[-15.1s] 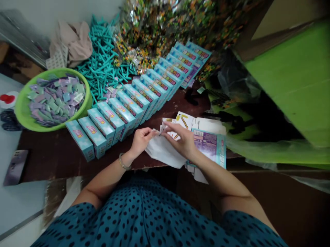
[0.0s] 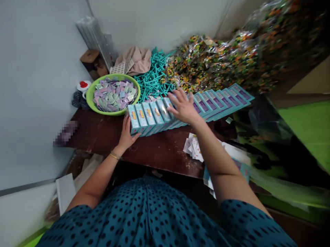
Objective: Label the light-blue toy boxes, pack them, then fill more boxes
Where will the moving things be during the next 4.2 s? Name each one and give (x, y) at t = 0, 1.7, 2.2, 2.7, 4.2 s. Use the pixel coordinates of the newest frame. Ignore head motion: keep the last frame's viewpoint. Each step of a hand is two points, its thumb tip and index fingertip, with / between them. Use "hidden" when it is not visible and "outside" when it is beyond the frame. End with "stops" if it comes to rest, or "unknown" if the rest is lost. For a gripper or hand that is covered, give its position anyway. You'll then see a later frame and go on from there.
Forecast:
full sheet of small label stickers: hidden (125, 63) (134, 86) (153, 139) (143, 171)
left hand: (141, 133)/(129, 116) (127, 70)/(124, 69) unknown
right hand: (169, 109)/(171, 97) (156, 161)/(149, 157) (150, 156)/(147, 153) (168, 161)/(166, 150) (163, 172)/(164, 164)

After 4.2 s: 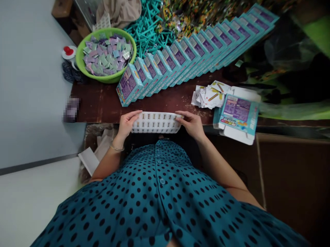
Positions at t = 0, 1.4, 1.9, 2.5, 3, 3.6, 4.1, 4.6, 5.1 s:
full sheet of small label stickers: (156, 123) (153, 131) (160, 131) (157, 127) (154, 128) (152, 128) (153, 127) (153, 128) (152, 124)
left hand: (139, 114)/(141, 110) (161, 119)/(160, 122) (163, 117)/(160, 121) (159, 113)/(158, 116) (160, 114)/(159, 116) (157, 111)/(155, 114) (159, 113)/(159, 115) (161, 114)/(161, 116) (160, 115)/(162, 115)
right hand: (176, 118)/(175, 113) (168, 120)/(171, 115) (174, 115)/(174, 116) (174, 110)/(178, 110) (174, 112)/(174, 109) (172, 119)/(171, 119) (166, 114)/(166, 99) (167, 112)/(168, 105) (166, 111)/(167, 103)

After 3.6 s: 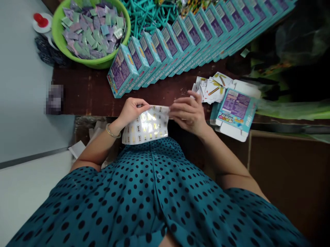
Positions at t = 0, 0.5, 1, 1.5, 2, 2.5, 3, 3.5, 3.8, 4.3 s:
full sheet of small label stickers: (147, 126) (147, 124) (148, 125) (146, 121) (149, 125) (135, 121) (118, 113) (116, 112) (117, 109) (132, 103)
left hand: (153, 106)/(151, 109) (155, 108)/(155, 111) (157, 111)/(157, 112) (156, 110)/(158, 110) (157, 109)/(158, 109) (138, 104)/(140, 107) (118, 97)/(120, 100) (118, 97)/(121, 100) (121, 94)/(124, 97) (128, 93)/(129, 97)
right hand: (169, 116)/(168, 116) (163, 110)/(163, 92) (164, 108)/(165, 99) (163, 108)/(164, 97) (166, 104)/(169, 94) (159, 75)/(162, 56) (122, 58)/(117, 36) (135, 50)/(139, 53) (126, 55)/(130, 54) (138, 91)/(140, 94)

